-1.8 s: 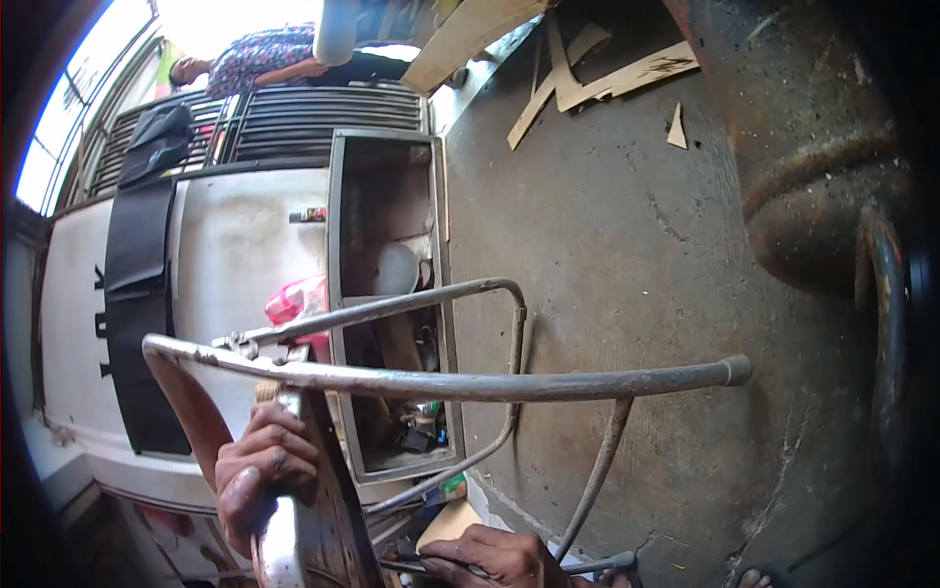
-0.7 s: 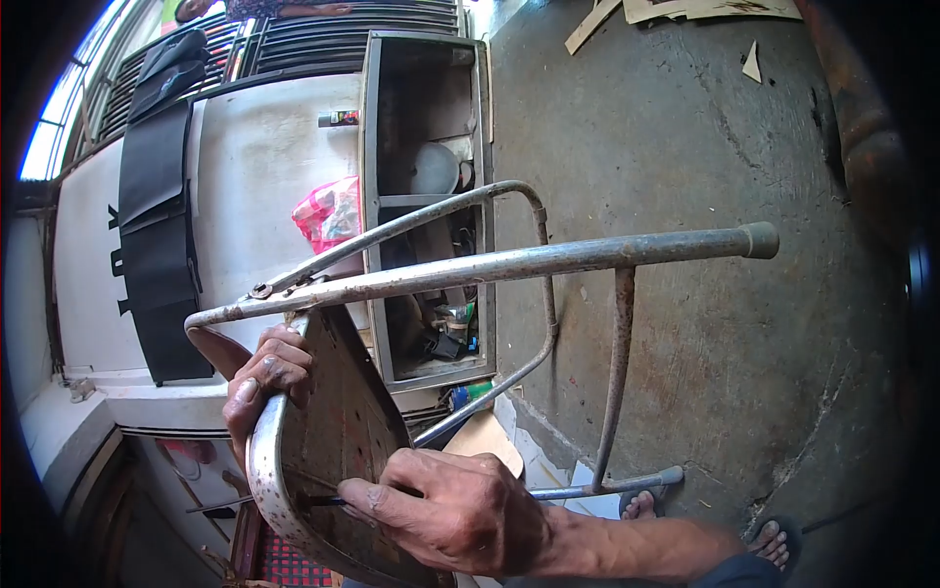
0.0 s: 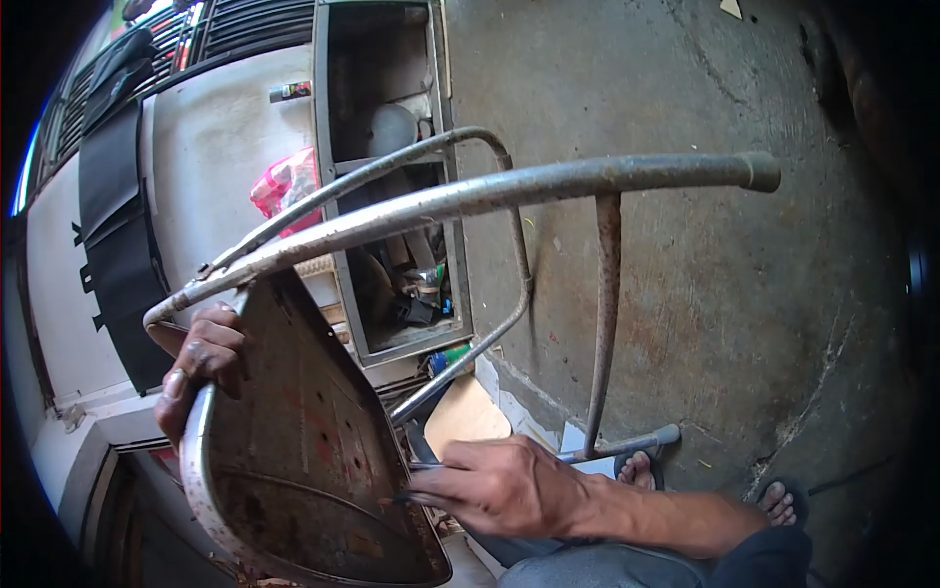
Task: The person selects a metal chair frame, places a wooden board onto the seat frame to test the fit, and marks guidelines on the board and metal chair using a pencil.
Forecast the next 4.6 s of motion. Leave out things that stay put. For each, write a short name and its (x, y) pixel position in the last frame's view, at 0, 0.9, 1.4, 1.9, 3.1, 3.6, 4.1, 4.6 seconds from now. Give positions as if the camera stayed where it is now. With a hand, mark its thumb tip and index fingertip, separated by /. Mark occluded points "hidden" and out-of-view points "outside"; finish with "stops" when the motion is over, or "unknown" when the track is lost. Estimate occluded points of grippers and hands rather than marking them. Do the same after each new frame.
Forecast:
metal folding chair with red backrest and bare seat: (308, 419) (302, 422) (303, 424) (305, 414) (306, 421) (308, 419) (355, 414) outside
dark pencil: (404, 497) hidden hidden hidden hidden hidden (392, 352) hidden
left hand: (178, 373)/(233, 391) (156, 358)/(213, 380) (169, 361)/(218, 380) (190, 414)/(217, 409) (177, 403)/(217, 411) (196, 363)/(221, 401) (183, 271)/(248, 296) (241, 133)/(325, 141)
right hand: (432, 502)/(424, 484) (456, 559)/(439, 548) (450, 478)/(441, 472) (395, 392)/(388, 385) (305, 280)/(312, 274) (310, 272)/(312, 272) (418, 359)/(431, 349) unknown

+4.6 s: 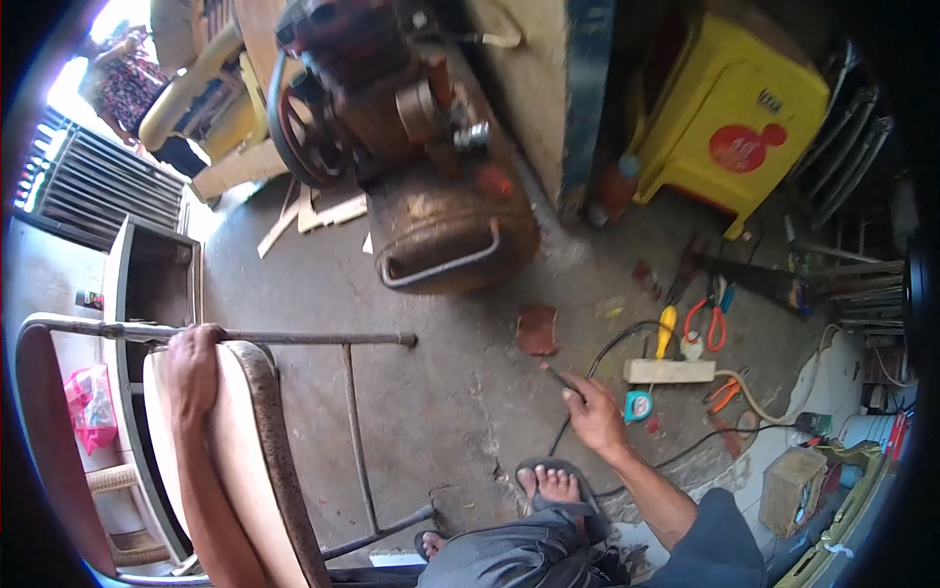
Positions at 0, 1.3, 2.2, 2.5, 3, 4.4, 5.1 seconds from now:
metal folding chair with red backrest and bare seat: (272, 448) (153, 489) (143, 422) (106, 343) (154, 277) stops
plywood seat board: (235, 456) (221, 492) (119, 480) (105, 492) (137, 577) hidden hidden
left hand: (202, 326)/(213, 339) (219, 581)/(212, 575) (171, 468)/(176, 452) (195, 400)/(195, 391) (259, 421)/(252, 412) unknown
right hand: (562, 399)/(564, 383) (179, 404)/(199, 326) outside outside outside unknown

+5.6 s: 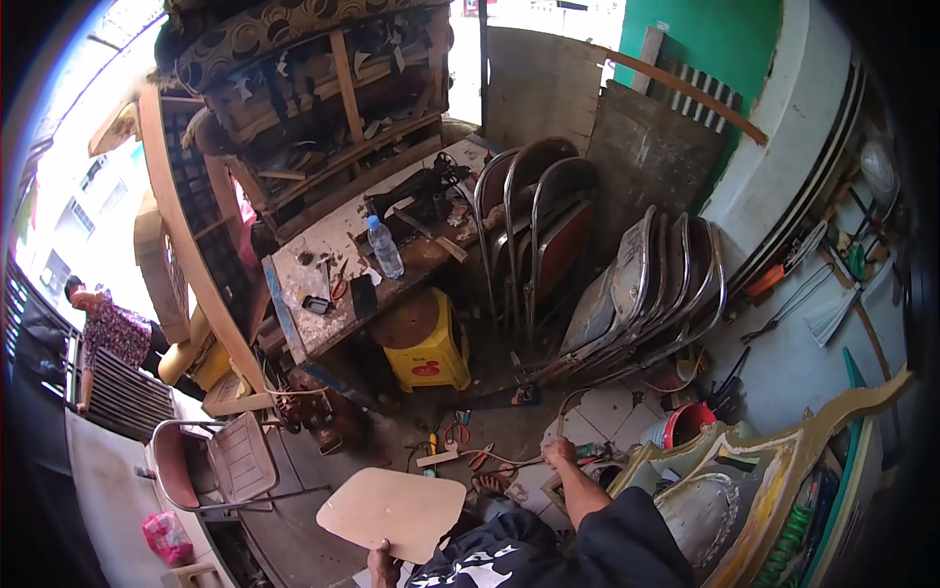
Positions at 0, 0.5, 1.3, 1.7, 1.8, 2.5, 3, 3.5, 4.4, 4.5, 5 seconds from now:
plywood seat board: (392, 512) (413, 532) (434, 446) (432, 415) (434, 418) (417, 426) (415, 413) (427, 415) (429, 393) (436, 372) (502, 286)
chrome folding chair with lettered backrest and rusty seat: (529, 228) (529, 228) (550, 234) (586, 240) (589, 241) (580, 213) stops
worn chrome folding chair: (560, 247) (560, 247) (576, 260) (578, 297) (579, 299) (584, 275) stops
folding chair with red padded seat: (498, 235) (498, 235) (498, 235) (498, 235) (498, 235) (544, 268) (523, 243) (529, 258) (506, 247) stops
left hand: (385, 540)/(384, 535) (399, 549)/(403, 548) (443, 467)/(441, 471) (435, 441)/(433, 442) (433, 442)/(432, 443) (416, 449)/(416, 455) (410, 437)/(408, 438) (416, 439)/(416, 438) (416, 410)/(414, 412) (419, 393)/(416, 392) (490, 278)/(502, 279)
right hand: (539, 446)/(545, 448) (528, 429)/(526, 432) (554, 207)/(559, 203) (582, 191)/(605, 179) (590, 199)/(612, 186) (556, 260)/(553, 274) (501, 217)/(526, 229) (528, 246)/(547, 266) (495, 235)/(509, 234) (499, 239)/(513, 238) (494, 240)/(495, 243)

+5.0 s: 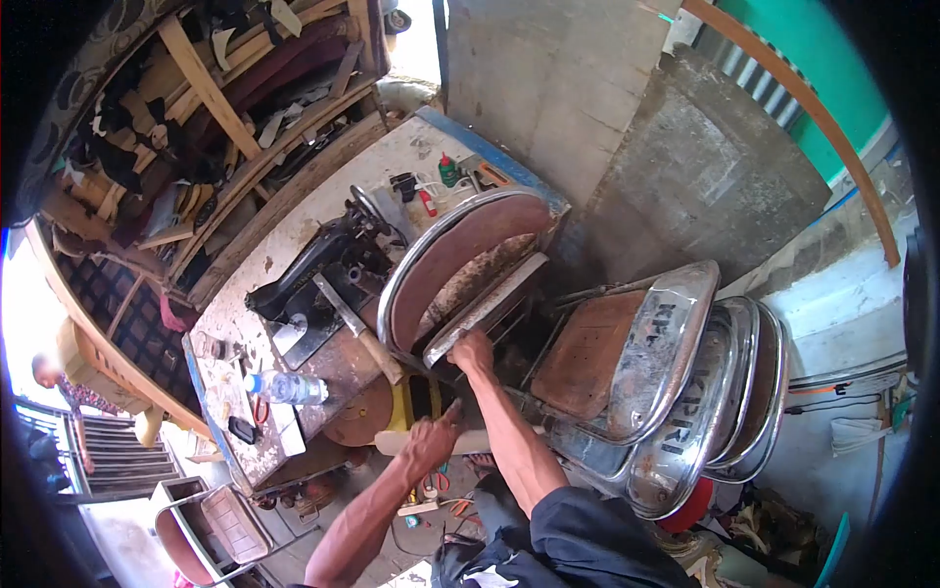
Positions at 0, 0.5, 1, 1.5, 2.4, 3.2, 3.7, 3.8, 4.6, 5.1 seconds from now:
plywood seat board: (463, 442) (465, 370) (467, 376) (464, 377) (443, 410) (488, 419) (465, 485) (426, 524) outside outside
chrome folding chair with lettered backrest and rusty seat: (605, 357) (609, 353) (589, 374) (588, 395) (541, 405) (570, 510) outside outside outside outside
folding chair with red padded seat: (477, 301) (481, 301) (477, 299) (474, 299) (483, 293) (483, 363) (483, 363) (483, 363) (483, 363) hidden
left hand: (445, 433)/(464, 424) (445, 378)/(450, 361) (441, 387)/(452, 363) (446, 378)/(455, 361) (440, 385)/(456, 357) (474, 422)/(491, 403) (441, 503)/(452, 479) (410, 538)/(415, 514) outside outside
right hand: (456, 329)/(459, 326) (686, 344)/(722, 331) (633, 396)/(643, 380) (631, 421)/(641, 391) (467, 471)/(497, 459) (677, 554)/(689, 512) outside outside outside unknown

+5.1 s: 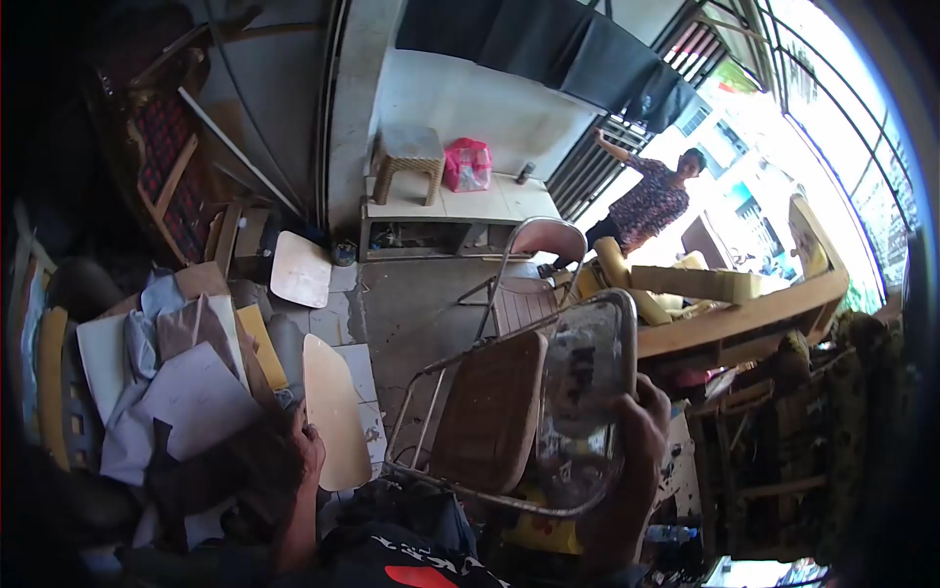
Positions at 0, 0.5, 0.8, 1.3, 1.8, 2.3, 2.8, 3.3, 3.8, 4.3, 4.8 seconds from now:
plywood seat board: (336, 412) (352, 388) (347, 369) (332, 320) (345, 319) (366, 306) (332, 271) (430, 192) (502, 216) (482, 331) (457, 346)
chrome folding chair with lettered backrest and rusty seat: (511, 412) (495, 320) (479, 303) (463, 295) (463, 294) (479, 292) (458, 307) (480, 299) (480, 299) (480, 299) (448, 289)
left hand: (311, 429)/(307, 399) (332, 413)/(323, 391) (329, 398)/(325, 373) (302, 350)/(302, 330) (321, 342)/(313, 328) (322, 317)/(323, 297) (294, 299)/(282, 272) (365, 234)/(337, 207) (444, 255)/(411, 226) (390, 358)/(368, 344) (386, 318)/(368, 307)
right hand: (617, 403)/(613, 383) (536, 295)/(535, 283) (506, 295)/(512, 292) (505, 298)/(517, 290) (508, 292)/(510, 278) (441, 304)/(454, 287) (400, 308)/(414, 304) (488, 302)/(480, 303) (539, 302)/(533, 295) (537, 347)/(548, 352) (496, 360)/(503, 367)

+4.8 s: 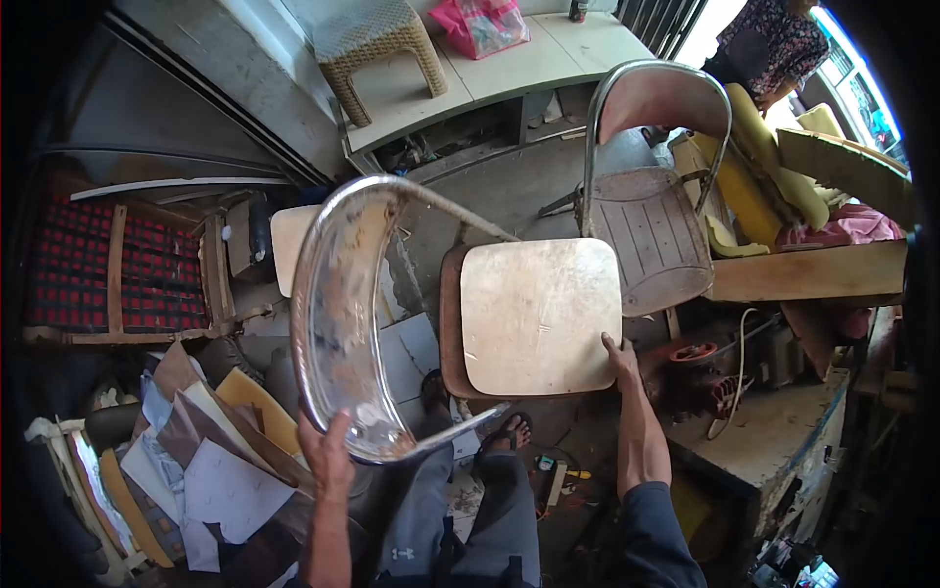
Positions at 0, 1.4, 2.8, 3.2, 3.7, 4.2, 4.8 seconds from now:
plywood seat board: (540, 316) (487, 342) (531, 359) stops
chrome folding chair with lettered backrest and rusty seat: (448, 323) (475, 327) (585, 443) stops
left hand: (343, 414)/(319, 386) (421, 357)/(406, 335) (409, 344)/(400, 327) (553, 439)/(570, 430) (563, 469)/(576, 465) (587, 446)/(605, 439) (545, 464)/(556, 461)
right hand: (605, 337)/(617, 339) (559, 329)/(571, 312) (572, 408)/(575, 403) (565, 485)/(558, 488) (571, 499)/(573, 499) (555, 456)/(556, 453) (560, 435)/(565, 433)

